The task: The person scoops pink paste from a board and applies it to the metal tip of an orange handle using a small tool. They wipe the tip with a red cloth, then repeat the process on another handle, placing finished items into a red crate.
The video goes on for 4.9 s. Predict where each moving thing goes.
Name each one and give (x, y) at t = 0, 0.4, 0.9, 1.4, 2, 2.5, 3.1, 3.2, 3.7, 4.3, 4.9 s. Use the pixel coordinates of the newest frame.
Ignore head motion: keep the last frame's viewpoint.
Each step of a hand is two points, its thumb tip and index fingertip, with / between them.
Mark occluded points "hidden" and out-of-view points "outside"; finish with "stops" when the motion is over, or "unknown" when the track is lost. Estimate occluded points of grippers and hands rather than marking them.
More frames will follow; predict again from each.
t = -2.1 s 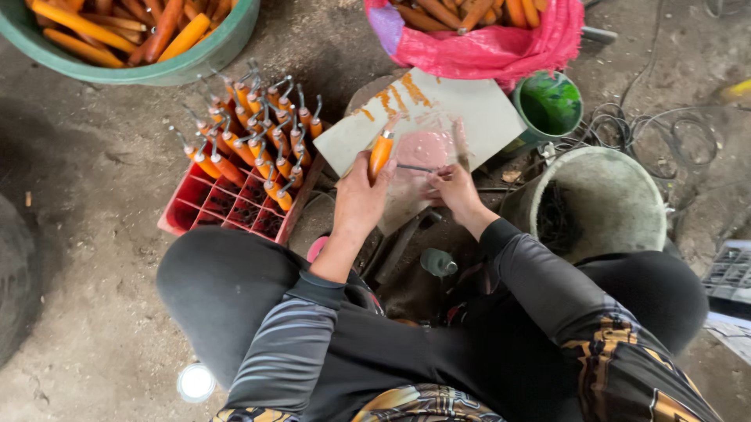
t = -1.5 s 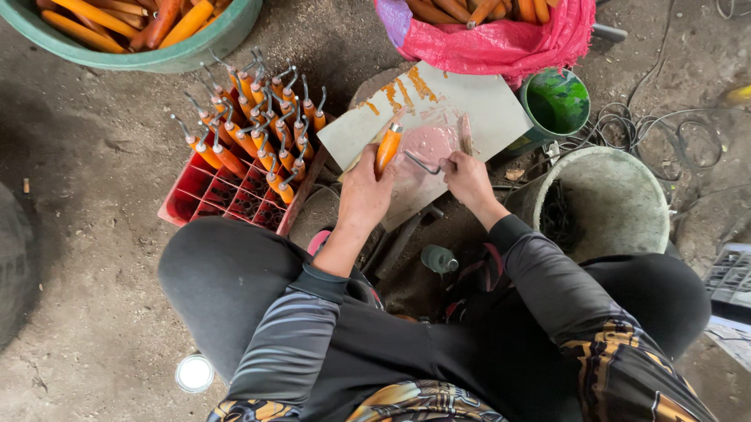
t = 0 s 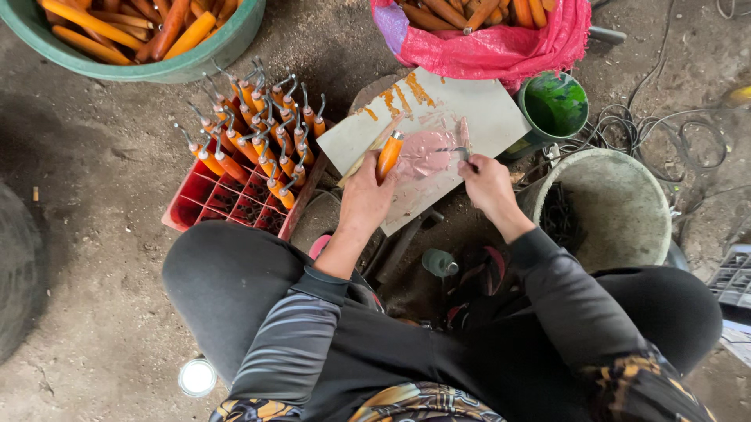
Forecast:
orange wooden handle: (388, 157) (391, 151) (399, 177) (415, 185) (414, 211) (408, 202) (390, 192) (390, 191) (397, 193) (374, 193) (382, 177)
bent metal rod: (460, 150) (464, 171) (480, 163) (496, 176) (478, 203) (461, 206) (479, 180) (484, 179) (459, 193) (488, 177) (463, 182)
left hand: (398, 167)/(382, 153) (401, 167)/(380, 158) (414, 185)/(401, 159) (426, 200)/(422, 169) (421, 227)/(424, 198) (418, 218)/(413, 197) (420, 180)/(426, 186) (421, 183)/(424, 190) (428, 182)/(431, 194) (402, 173)/(395, 196) (409, 143)/(414, 164)
right hand: (462, 167)/(464, 177) (466, 182)/(471, 195) (493, 183)/(486, 197) (502, 199)/(505, 206) (482, 225)/(498, 225) (463, 223)/(469, 210) (482, 201)/(494, 207) (486, 200)/(499, 205) (456, 209)/(471, 214) (494, 195)/(501, 204) (468, 199)/(469, 221)

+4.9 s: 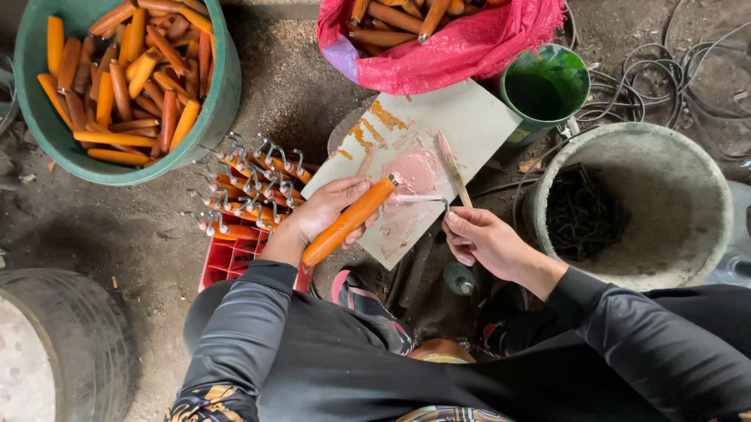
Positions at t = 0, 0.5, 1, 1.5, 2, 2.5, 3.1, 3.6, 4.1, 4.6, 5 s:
orange wooden handle: (349, 220) (352, 224) (357, 226) (373, 231) (364, 231) (350, 188) (345, 168) (360, 169) (368, 169) (380, 175) (381, 176)
bent metal rod: (439, 198) (445, 187) (454, 190) (425, 216) (433, 208) (464, 170) (440, 183) (438, 184) (443, 177) stops
left hand: (363, 180)/(381, 196) (367, 184)/(384, 196) (382, 212)/(392, 206) (399, 219)/(409, 217) (387, 214)/(401, 214) (368, 202)/(372, 181) (372, 189)/(375, 163) (382, 183)/(379, 161) (385, 184)/(383, 161) (396, 191)/(393, 166) (393, 190)/(387, 165)
right hand: (449, 215)/(456, 237) (456, 203)/(464, 224) (456, 212)/(474, 218) (426, 234)/(447, 235) (438, 228)/(460, 228) (470, 196)/(489, 204) (447, 193)/(455, 216) (447, 197)/(456, 222) (454, 193)/(463, 217) (450, 192)/(457, 215) (447, 195)/(456, 217)

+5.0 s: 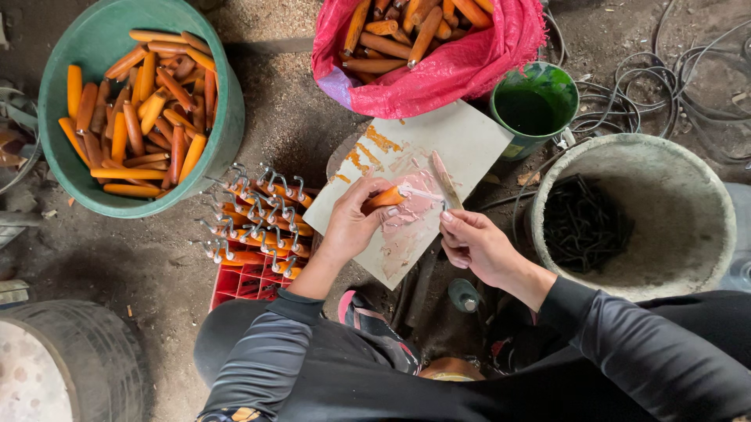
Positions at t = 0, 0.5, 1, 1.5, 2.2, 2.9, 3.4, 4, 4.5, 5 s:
orange wooden handle: (381, 199) (395, 213) (392, 221) (379, 204) (383, 235) (370, 253) (368, 247) (414, 226) (410, 222) (408, 262)
bent metal rod: (441, 198) (450, 190) (453, 194) (453, 195) (427, 226) (428, 225) (406, 205) (413, 165) (377, 170) (379, 190)
left hand: (395, 212)/(387, 189) (406, 211)/(404, 189) (405, 208)/(404, 189) (389, 210)/(384, 183) (397, 234)/(405, 221) (394, 247)/(406, 235) (383, 216)/(399, 216) (411, 210)/(415, 190) (414, 220)/(358, 174) (427, 237)/(397, 190)
right hand: (447, 216)/(457, 237) (454, 207)/(458, 230) (449, 216)/(446, 232) (455, 210)/(457, 228) (426, 244)/(448, 242) (437, 242)/(455, 232) (427, 211)/(418, 192) (430, 206)/(418, 183) (415, 238)/(411, 225) (418, 255)/(400, 249)

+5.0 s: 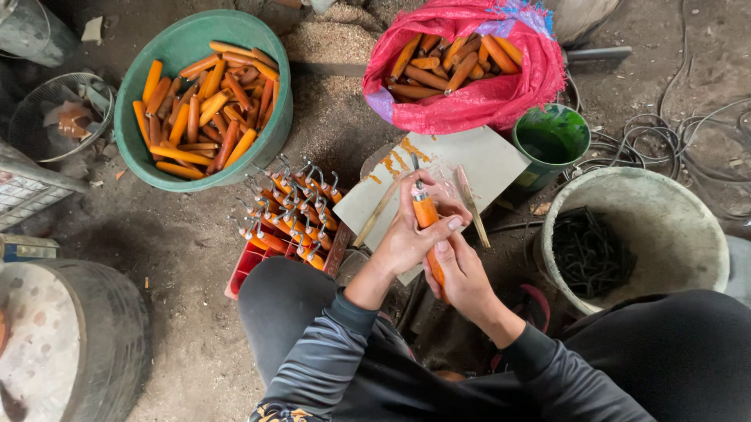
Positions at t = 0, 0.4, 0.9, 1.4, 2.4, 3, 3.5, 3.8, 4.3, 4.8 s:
orange wooden handle: (433, 244) (439, 248) (434, 253) (428, 263) (435, 257) (412, 223) (417, 222) (418, 223) (423, 229) (420, 222)
bent metal rod: (418, 178) (423, 176) (414, 186) (405, 189) (418, 190) (404, 196) (411, 196) (413, 197) (422, 205) (418, 197)
left hand: (454, 220)/(433, 180) (459, 221)/(440, 180) (452, 217)/(430, 191) (446, 229)/(418, 194) (455, 228)/(435, 183) (432, 216)/(405, 177) (436, 217)/(407, 180) (438, 219)/(411, 181) (438, 226)/(422, 185) (428, 220)/(415, 179)
right hand: (443, 239)/(425, 236) (452, 236)/(424, 229) (451, 231)/(420, 245) (441, 244)/(419, 256) (446, 247)/(421, 244) (451, 238)/(440, 204) (427, 257)/(434, 211) (435, 255)/(437, 210) (442, 239)/(436, 210) (433, 242)/(431, 210)

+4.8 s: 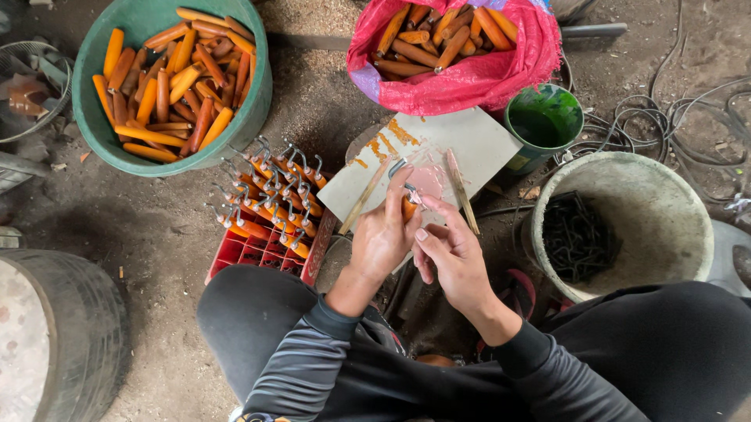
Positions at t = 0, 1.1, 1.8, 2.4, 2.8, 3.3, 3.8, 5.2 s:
orange wooden handle: (407, 212) (367, 194) (390, 232) (402, 233) (403, 233) (395, 246) (406, 251) (387, 252)
bent metal rod: (406, 185) (358, 161) (373, 175) (396, 199) (397, 198) (393, 198) (412, 218) (379, 202)
left hand: (416, 210)/(402, 167) (383, 189)/(349, 147) (408, 207)/(382, 160) (424, 224)/(399, 181) (425, 228)/(399, 182) (422, 234)/(400, 183) (425, 256)/(421, 209) (411, 241)/(393, 189)
right hand: (421, 233)/(420, 199) (471, 218)/(460, 188) (441, 227)/(434, 198) (426, 263)/(421, 206) (426, 257)/(414, 209) (432, 253)/(408, 216) (446, 244)/(422, 228) (504, 186)/(503, 190)

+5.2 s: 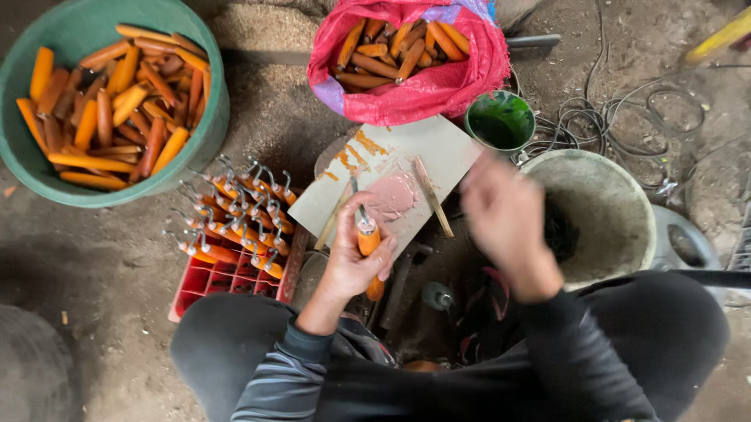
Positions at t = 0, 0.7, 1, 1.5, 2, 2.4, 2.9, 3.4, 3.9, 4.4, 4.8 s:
orange wooden handle: (371, 254) (351, 243) (363, 248) (375, 268) (402, 273) (426, 274) (426, 278) (427, 282) (425, 282) (408, 267) (406, 265)
bent metal rod: (360, 206) (342, 215) (355, 215) (369, 217) (404, 236) (439, 247) (442, 246) (444, 248) (443, 253) (412, 233) (404, 231)
left hand: (393, 243)/(373, 194) (373, 240)/(351, 202) (384, 243)/(365, 203) (403, 252)/(378, 205) (425, 272)/(412, 222) (434, 283)/(447, 232) (439, 291)/(448, 231) (440, 296)/(450, 237) (441, 295)/(452, 237) (429, 270)/(422, 218) (426, 263)/(407, 215)
right hand: (475, 184)/(475, 188) (488, 144)/(488, 145) (494, 144)/(504, 134) (614, 106)/(639, 89) (542, 279)/(507, 234) (486, 297)/(478, 270) (442, 292)/(428, 273) (445, 293)/(440, 274) (447, 295)/(444, 277) (441, 305)/(432, 275) (420, 302)/(419, 248)

